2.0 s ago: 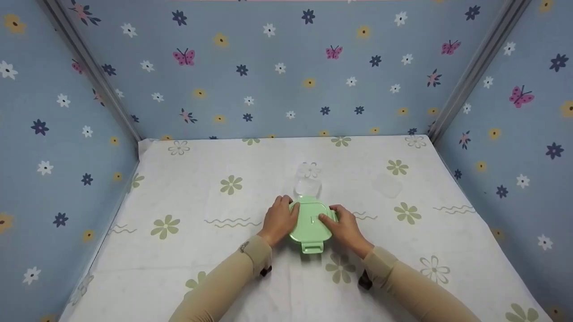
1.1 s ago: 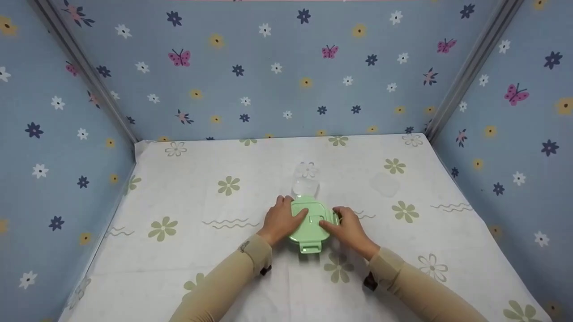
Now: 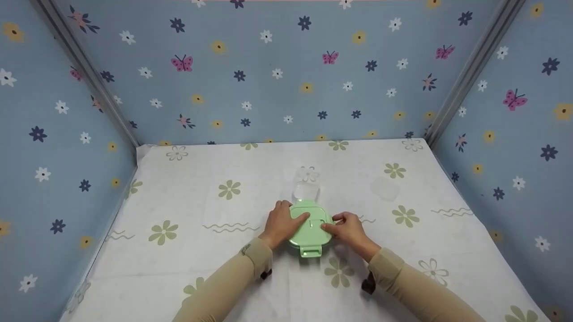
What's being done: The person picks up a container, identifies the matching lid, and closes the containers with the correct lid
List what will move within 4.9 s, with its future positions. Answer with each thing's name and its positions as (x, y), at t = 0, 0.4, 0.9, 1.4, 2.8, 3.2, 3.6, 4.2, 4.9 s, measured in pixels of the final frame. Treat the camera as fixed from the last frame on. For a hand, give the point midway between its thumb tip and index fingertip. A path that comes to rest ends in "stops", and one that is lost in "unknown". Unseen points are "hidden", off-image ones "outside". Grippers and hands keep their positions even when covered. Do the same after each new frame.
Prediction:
left hand: (294, 207) (294, 208) (294, 206) (294, 206) (293, 206) (291, 206) (281, 210) (277, 219) (282, 224)
right hand: (321, 219) (320, 219) (319, 218) (319, 219) (305, 212) stops

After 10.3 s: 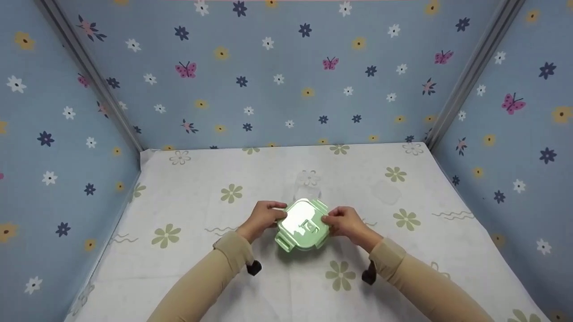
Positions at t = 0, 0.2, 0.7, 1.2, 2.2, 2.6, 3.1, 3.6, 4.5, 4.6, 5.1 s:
left hand: (281, 206) (282, 206) (286, 205) (287, 207) (275, 206) (274, 211) (277, 218) (279, 219) (281, 210) (281, 209) (284, 214)
right hand: (317, 215) (317, 218) (317, 226) (317, 228) (319, 212) (316, 207) (309, 210) (308, 211) (314, 208) (315, 208) (318, 215)

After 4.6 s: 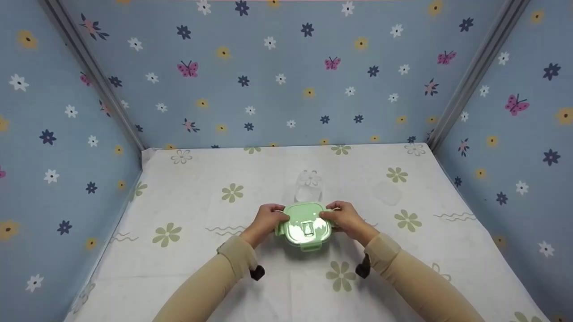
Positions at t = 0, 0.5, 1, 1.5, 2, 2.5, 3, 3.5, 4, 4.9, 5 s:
left hand: (282, 209) (285, 214) (285, 215) (290, 210) stops
right hand: (315, 208) (319, 215) (318, 216) (323, 217) (325, 221) (324, 223) stops

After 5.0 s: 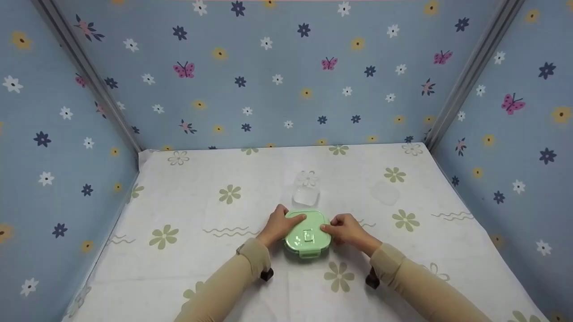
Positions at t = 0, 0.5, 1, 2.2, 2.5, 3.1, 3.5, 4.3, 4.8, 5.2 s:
left hand: (291, 211) (291, 211) (291, 211) (279, 221) (276, 227) stops
right hand: (319, 224) (317, 225) (317, 223) (305, 215) stops

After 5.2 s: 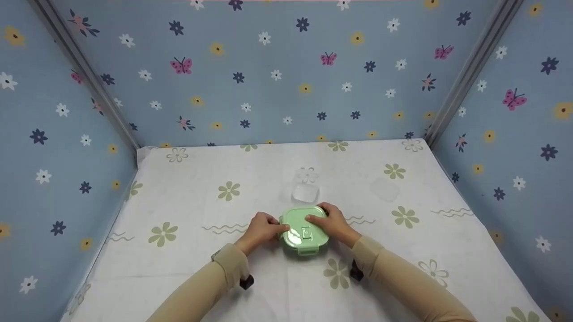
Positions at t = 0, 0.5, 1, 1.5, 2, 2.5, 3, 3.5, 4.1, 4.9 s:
food container with green clip lid: (305, 228) (305, 228) (306, 228) (306, 228) (306, 228) (305, 228) (305, 229) (301, 227) (285, 222) (266, 213)
left hand: (278, 223) (279, 222) (280, 223) (282, 218) (284, 216) (284, 217) (284, 217) (280, 215) (265, 210) (245, 200)
right hand: (303, 210) (303, 209) (303, 210) (303, 209) (310, 209) (313, 213) (312, 214) (308, 213) (293, 209) (277, 199)

